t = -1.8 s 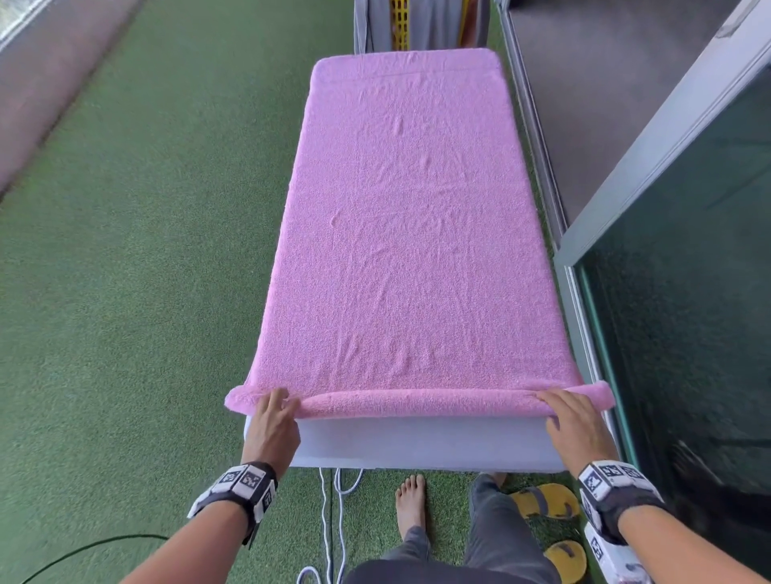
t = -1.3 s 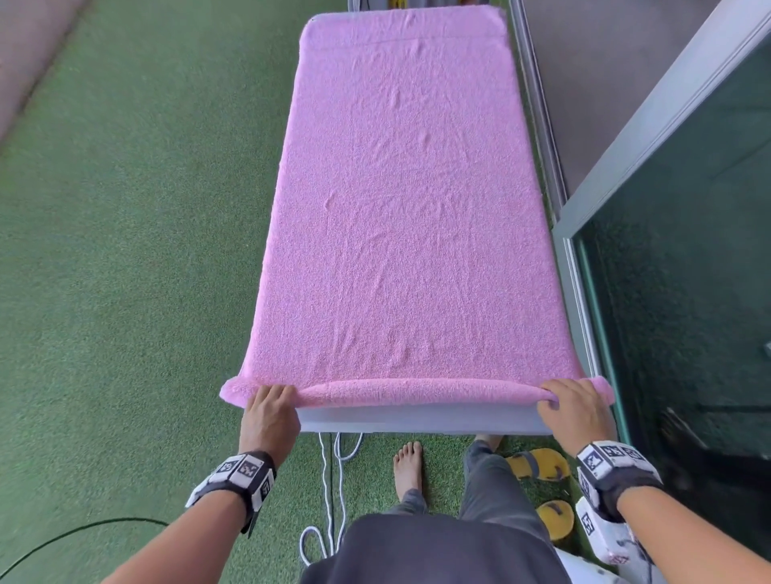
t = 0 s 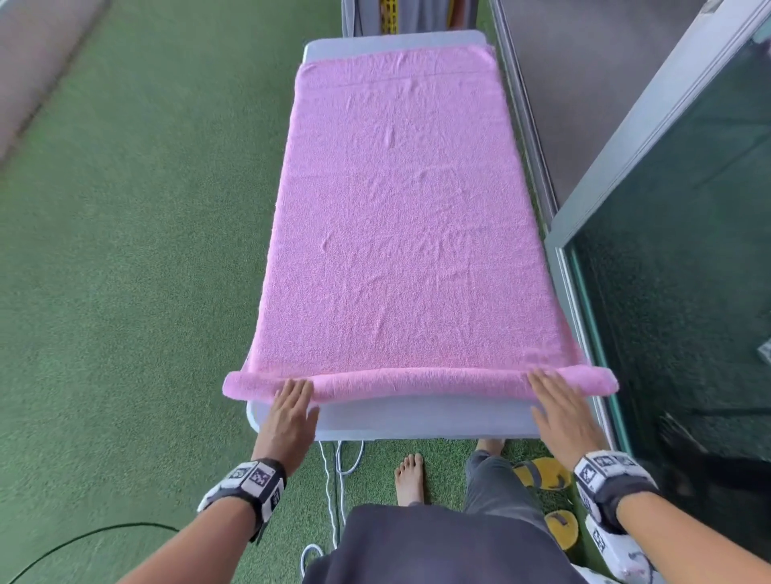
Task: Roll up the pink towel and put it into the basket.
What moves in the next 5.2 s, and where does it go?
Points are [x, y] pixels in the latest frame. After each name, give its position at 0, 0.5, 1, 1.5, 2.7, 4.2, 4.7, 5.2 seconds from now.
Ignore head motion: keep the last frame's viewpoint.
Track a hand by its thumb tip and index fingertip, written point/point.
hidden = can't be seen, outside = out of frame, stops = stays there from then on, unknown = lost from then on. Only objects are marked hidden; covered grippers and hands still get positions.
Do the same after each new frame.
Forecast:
pink towel: [410, 235] [408, 235] [407, 243] [409, 253] [410, 257] [409, 272] [407, 270] [409, 277]
left hand: [306, 416]/[308, 388] [316, 387]/[310, 375] [319, 422]/[317, 392] [329, 418]/[324, 385] [320, 377]/[320, 354] [338, 396]/[324, 373] [332, 394]/[324, 360] [327, 393]/[318, 359]
right hand: [532, 406]/[531, 373] [524, 391]/[518, 363] [520, 400]/[513, 367] [514, 414]/[513, 373] [520, 368]/[518, 349] [503, 385]/[509, 355] stops

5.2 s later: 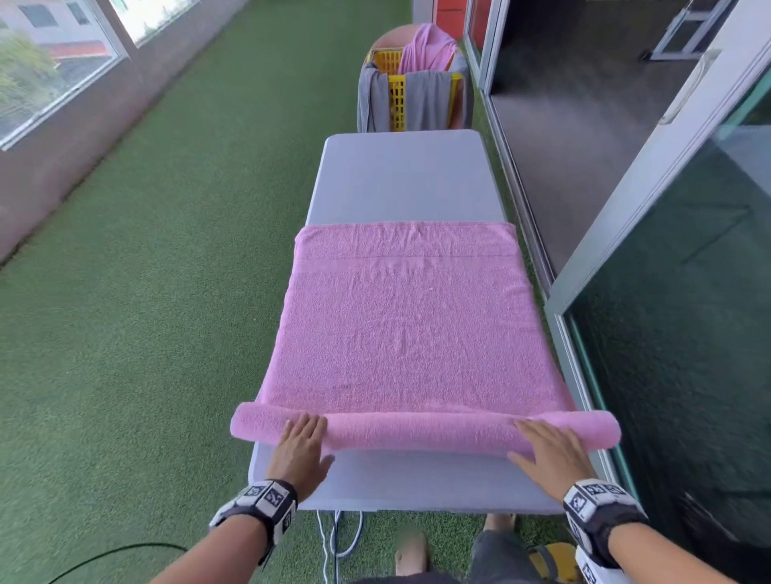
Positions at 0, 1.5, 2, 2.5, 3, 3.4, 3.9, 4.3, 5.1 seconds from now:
pink towel: [413, 341] [416, 364] [416, 373] [416, 379] [419, 386] [420, 393] [420, 426] [420, 415] [420, 419]
left hand: [331, 457]/[323, 420] [321, 461]/[313, 434] [321, 467]/[312, 424] [318, 483]/[316, 440] [326, 476]/[320, 436] [335, 440]/[321, 411] [317, 496]/[320, 487] [314, 447]/[323, 426] [303, 488]/[321, 455]
right hand: [513, 452]/[513, 417] [533, 464]/[527, 430] [526, 470]/[518, 427] [519, 467]/[517, 421] [517, 473]/[514, 424] [513, 440]/[514, 404] [531, 483]/[520, 446] [519, 443]/[511, 424] [529, 481]/[516, 442]

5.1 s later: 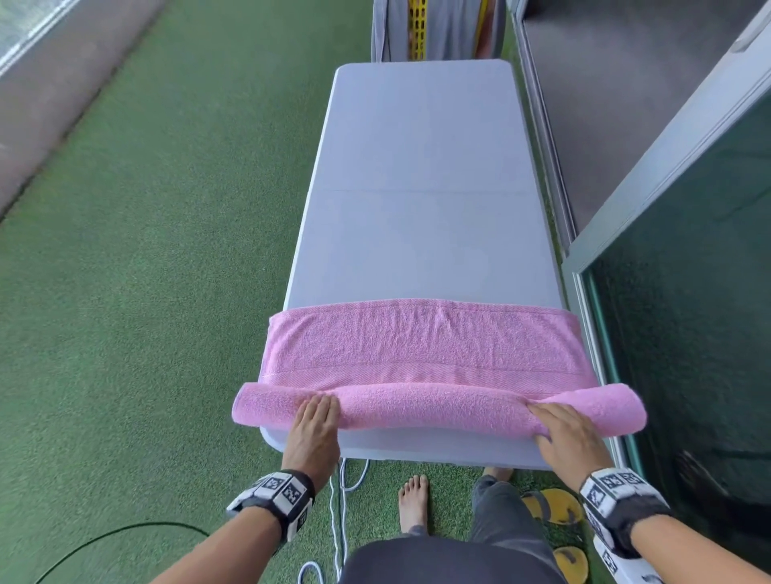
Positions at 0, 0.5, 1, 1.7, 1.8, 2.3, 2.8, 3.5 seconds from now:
pink towel: [431, 376] [436, 376] [435, 372] [437, 384] [437, 379] [441, 372] [442, 375] [439, 350]
left hand: [313, 437]/[331, 407] [336, 389]/[340, 400] [331, 418]/[340, 394] [325, 402]/[342, 401] [328, 388]/[344, 387] [331, 409]/[345, 383] [344, 400]/[346, 384] [343, 363]/[334, 335]
right hand: [538, 440]/[527, 402] [539, 407]/[523, 392] [532, 431]/[529, 402] [538, 411]/[522, 388] [534, 398]/[518, 383] [520, 413]/[528, 382] [522, 404]/[521, 374] [524, 380]/[526, 337]

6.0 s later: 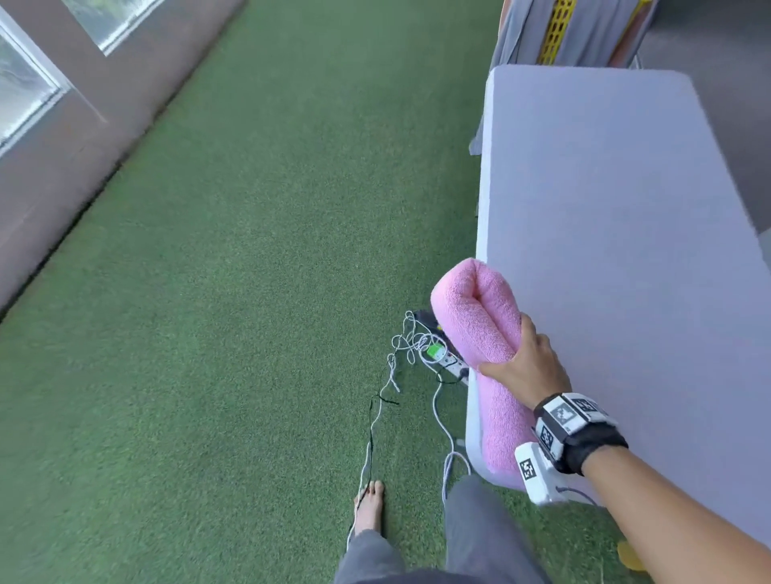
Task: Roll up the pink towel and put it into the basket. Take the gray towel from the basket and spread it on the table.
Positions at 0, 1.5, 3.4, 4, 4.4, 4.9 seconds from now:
pink towel: [492, 361] hidden [559, 44] stops
gray towel: [516, 42] [516, 42] [516, 42] [528, 20] outside outside

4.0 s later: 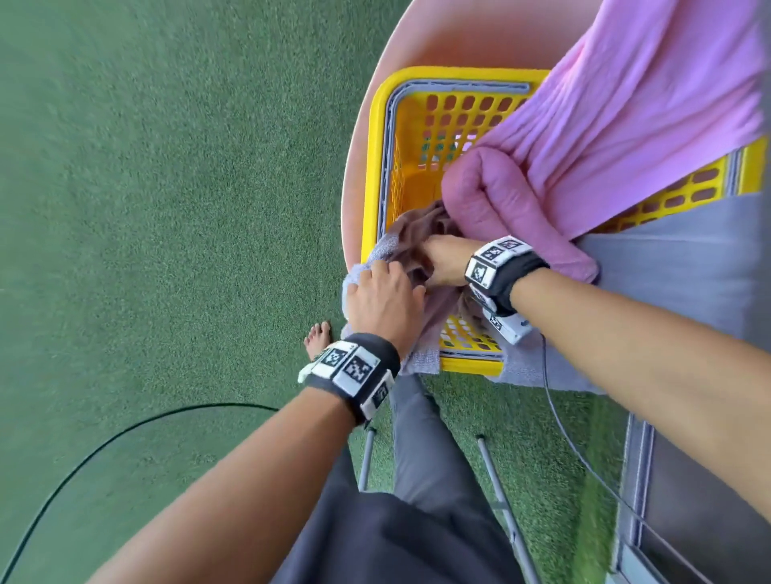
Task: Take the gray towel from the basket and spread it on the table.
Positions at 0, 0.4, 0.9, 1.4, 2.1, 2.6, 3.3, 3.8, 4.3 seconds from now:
gray towel: [404, 283] [411, 276] [264, 363] hidden outside outside outside outside outside
left hand: [421, 287]/[399, 284] [437, 294]/[412, 274] outside unknown
right hand: [418, 282]/[419, 275] [450, 225]/[441, 222] unknown

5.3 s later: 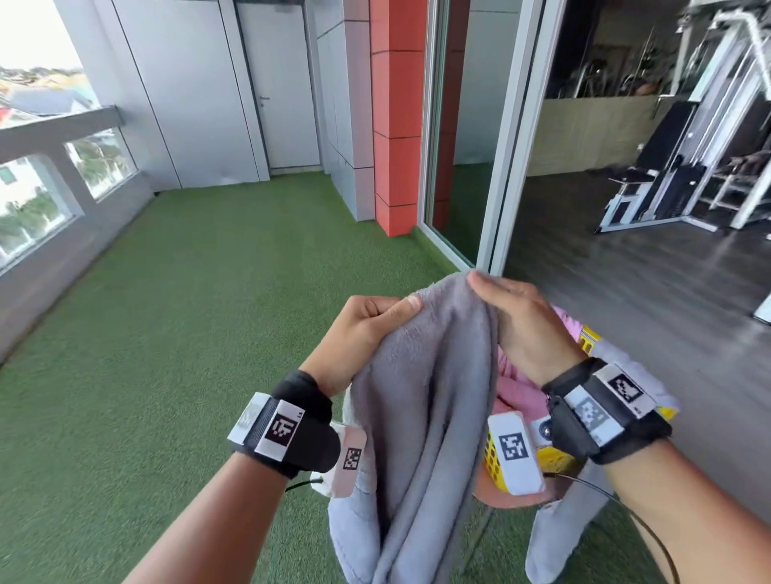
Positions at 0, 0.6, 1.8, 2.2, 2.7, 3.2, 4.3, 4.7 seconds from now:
gray towel: [419, 427] [419, 434] [395, 429] [404, 428] [397, 441] [403, 425] [403, 438] [411, 426]
left hand: [424, 301]/[411, 340] [426, 304]/[395, 342] [425, 302]/[413, 312] [412, 286]/[395, 318] [432, 301]/[419, 326] [416, 297]/[400, 326] [409, 304]/[373, 337] [413, 303]/[388, 342]
right hand: [466, 278]/[448, 288] [462, 289]/[444, 297] [418, 318]/[418, 330] [426, 332]/[423, 329] [441, 283]/[432, 283] [428, 297]/[428, 309] [407, 341]/[412, 356] [417, 324]/[409, 320]

